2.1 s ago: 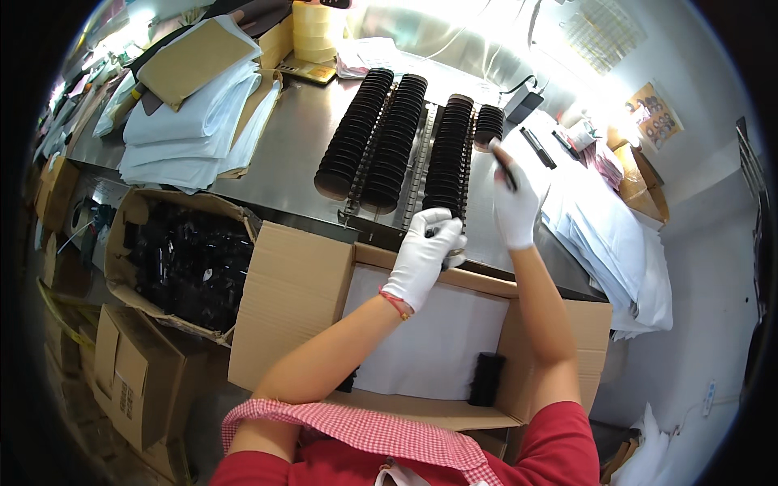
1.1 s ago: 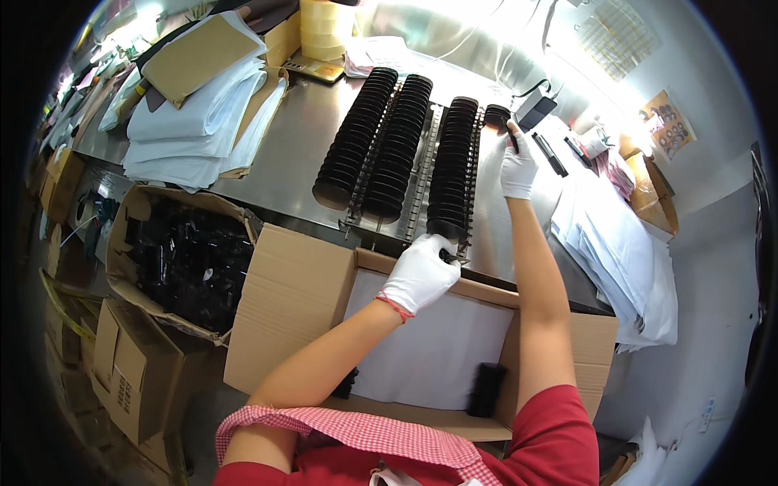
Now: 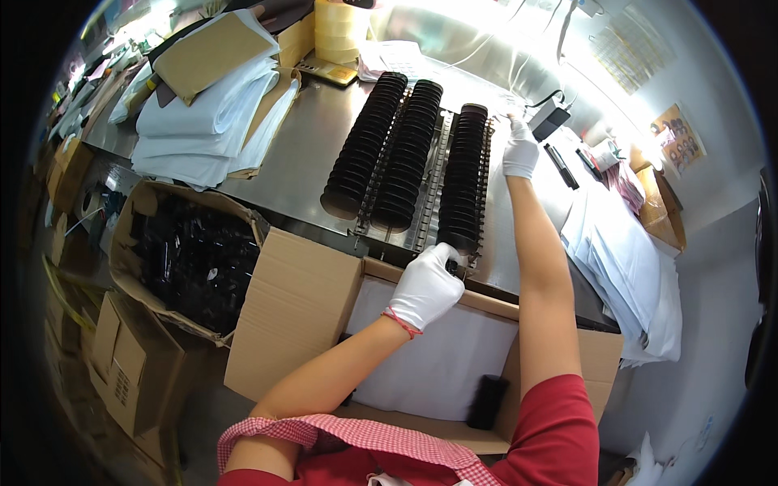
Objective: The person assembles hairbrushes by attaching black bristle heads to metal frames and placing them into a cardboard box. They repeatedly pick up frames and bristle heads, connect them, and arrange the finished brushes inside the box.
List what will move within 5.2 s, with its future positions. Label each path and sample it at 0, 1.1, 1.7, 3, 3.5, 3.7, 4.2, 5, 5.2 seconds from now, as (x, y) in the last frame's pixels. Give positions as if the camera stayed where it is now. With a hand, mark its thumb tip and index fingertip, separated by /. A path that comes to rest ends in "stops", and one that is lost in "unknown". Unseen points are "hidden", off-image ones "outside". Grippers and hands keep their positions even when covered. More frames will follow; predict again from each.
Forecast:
stack of dark lenses: (452, 265) (493, 368) hidden (490, 382) stops
stack of dark lenses: (408, 153) (408, 153) (408, 153) (402, 126) (393, 113) (381, 110) (416, 107) (383, 103) (381, 97)
left hand: (451, 274)/(455, 261) (468, 334)/(473, 326) (357, 229)/(347, 215) (400, 240)/(399, 231) (418, 255)/(413, 245) (414, 230)/(415, 218) (418, 244)/(418, 235) (410, 207)/(405, 194) (407, 204)/(405, 202)
right hand: (510, 124)/(510, 113) (488, 365)/(495, 360) (411, 262)/(431, 228) (409, 172)/(441, 148) (394, 172)/(380, 145) (409, 161)/(398, 132) (418, 136)/(435, 112) (414, 143)/(407, 121) (407, 187)/(413, 164)

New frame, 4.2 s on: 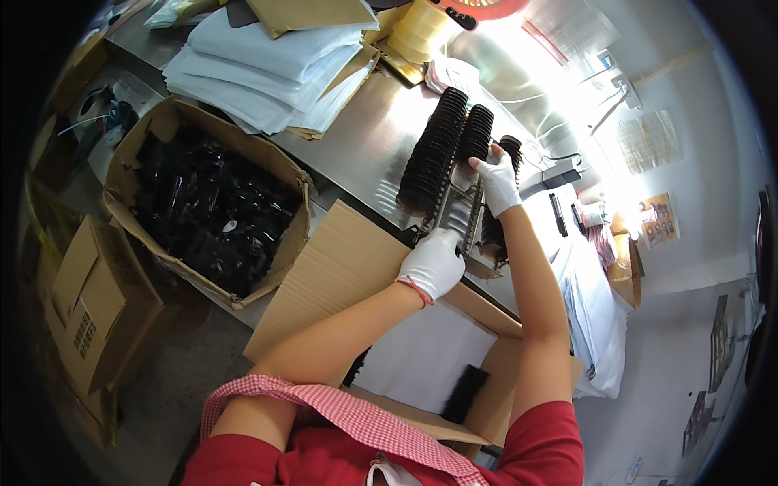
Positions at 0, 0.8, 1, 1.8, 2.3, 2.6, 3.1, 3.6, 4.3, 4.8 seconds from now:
stack of dark lenses: (478, 134) (471, 126) (471, 120) (478, 114) (463, 227) (460, 256) (463, 256) (494, 294) (474, 365) (479, 366)
left hand: (456, 250)/(455, 243) (470, 220)/(456, 205) (468, 217)/(462, 214) (456, 256)/(457, 248) (478, 232)/(467, 220) (465, 265)/(457, 248) (468, 260)/(461, 245) (476, 267)/(485, 259) (449, 252)/(468, 237) (412, 196)/(407, 148)
right hand: (472, 158)/(488, 142) (483, 168)/(482, 148) (469, 203)/(472, 183) (473, 127)/(471, 110) (482, 155)/(484, 148) (461, 109)/(467, 102) (492, 124)/(491, 119) (475, 300)/(487, 273) (470, 354)/(476, 352) (420, 236)/(428, 233)

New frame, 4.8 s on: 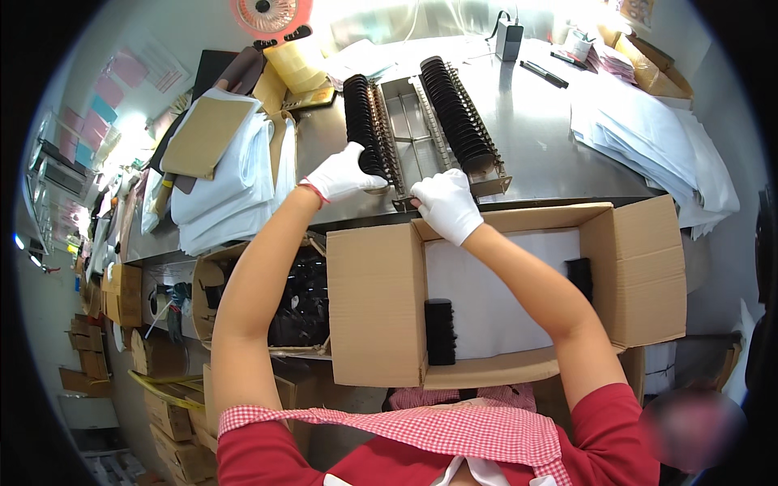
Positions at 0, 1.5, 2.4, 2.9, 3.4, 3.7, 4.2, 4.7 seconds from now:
stack of dark lenses: (362, 125) (357, 112) (417, 178) (425, 190) (434, 150) (427, 167) (421, 189) (411, 192)
left hand: (384, 183)/(358, 152) (381, 153)/(354, 128) (393, 160)/(401, 174) (368, 123)/(358, 116) (376, 134)/(373, 132) (387, 132)/(383, 140) (355, 95)/(351, 93) (422, 168)/(423, 173)
right hand: (417, 205)/(420, 198) (416, 194)/(420, 178) (405, 195)/(407, 151) (422, 207)/(412, 177) (407, 167)/(415, 124) (415, 178)/(417, 142) (417, 200)/(415, 173) (408, 209)/(438, 160)

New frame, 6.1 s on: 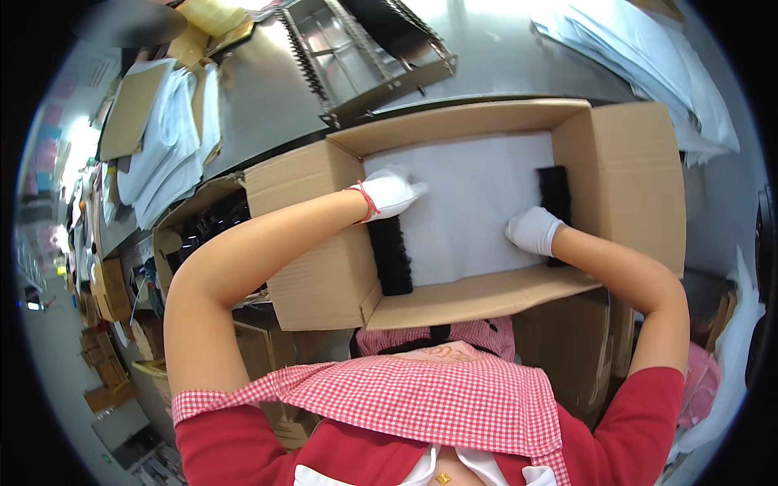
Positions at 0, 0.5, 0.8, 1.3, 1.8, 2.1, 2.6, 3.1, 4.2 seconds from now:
stack of dark lenses: (391, 24) (391, 24) (372, 3) outside outside outside (370, 59) (360, 60) (360, 32)
left hand: (423, 184)/(404, 182) (398, 54)/(356, 29) (435, 57)/(392, 44) (360, 49)/(351, 48) (383, 35)/(345, 7) (398, 30)/(373, 20) (367, 37)/(369, 49) (380, 10)/outside (357, 9)/(357, 11)
right hand: (515, 234)/(518, 234) (327, 158)/(316, 130) (357, 110)/(354, 109) (359, 100)/(380, 64) (367, 84)/(370, 60) (370, 84)/(365, 67) (357, 62)/(371, 25) (357, 68)/(353, 50) (349, 54)/(372, 4)

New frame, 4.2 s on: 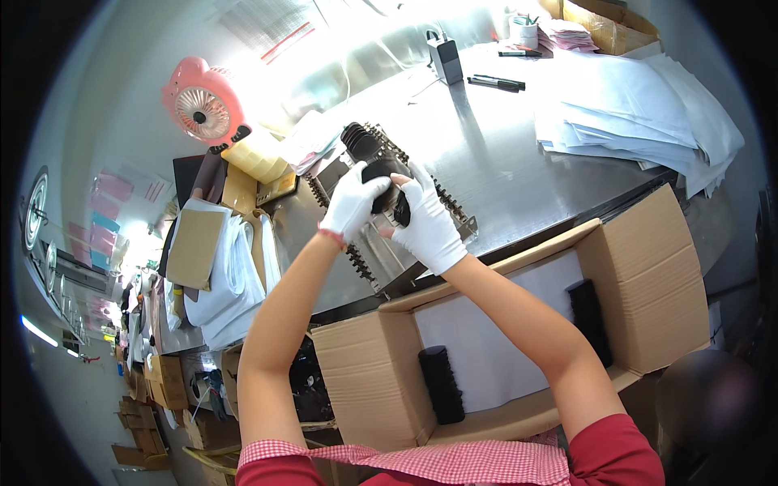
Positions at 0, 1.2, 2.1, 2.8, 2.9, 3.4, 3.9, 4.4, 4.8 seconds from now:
metal slotted rack: (387, 219) (387, 219) (387, 219) (387, 219) (387, 219) (387, 219) (387, 219) (355, 193) (313, 274)
stack of dark lenses: (391, 198) (355, 386) (400, 227) (405, 218) (403, 218) (445, 323) (432, 340) (431, 335) hidden
left hand: (384, 177)/(385, 174) (366, 375)/(381, 375) (365, 157)/(344, 138) (349, 141)/(343, 137) (367, 164)/(363, 159) (468, 336)/(463, 296) (457, 349)/(440, 340) (458, 310)/(447, 306) (305, 312)/(224, 276)
right hand: (386, 225)/(396, 175) (274, 343)/(280, 327) (396, 235)/(394, 206) (392, 233)/(395, 200) (394, 231)/(404, 190) (458, 353)/(442, 296) (436, 271)/(421, 254) (378, 250)/(383, 224) (379, 203)/(378, 239)

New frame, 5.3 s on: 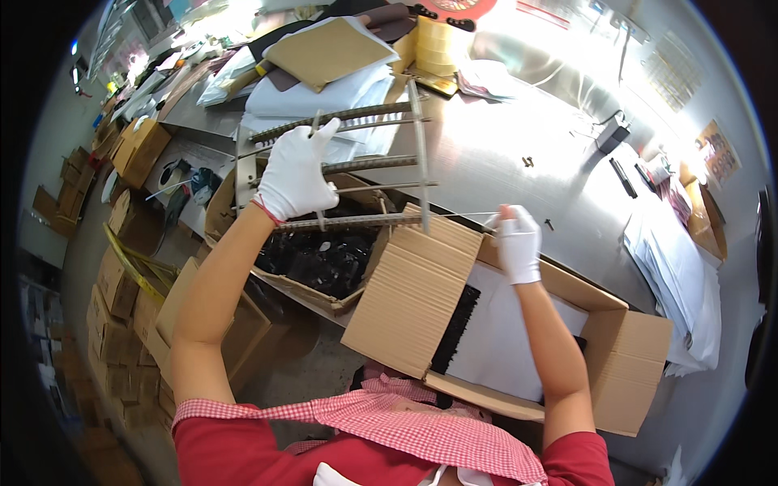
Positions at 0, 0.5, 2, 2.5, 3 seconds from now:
metal slotted rack: (338, 164) (327, 213) (580, 453) hidden hidden
left hand: (326, 181)/(335, 122) (302, 222)/(323, 167) (552, 461)/(600, 474) (495, 415)/(518, 425) (502, 424)/(521, 433)
right hand: (507, 205)/(499, 220) (433, 154)/(427, 155) (536, 475)/(573, 465) unknown

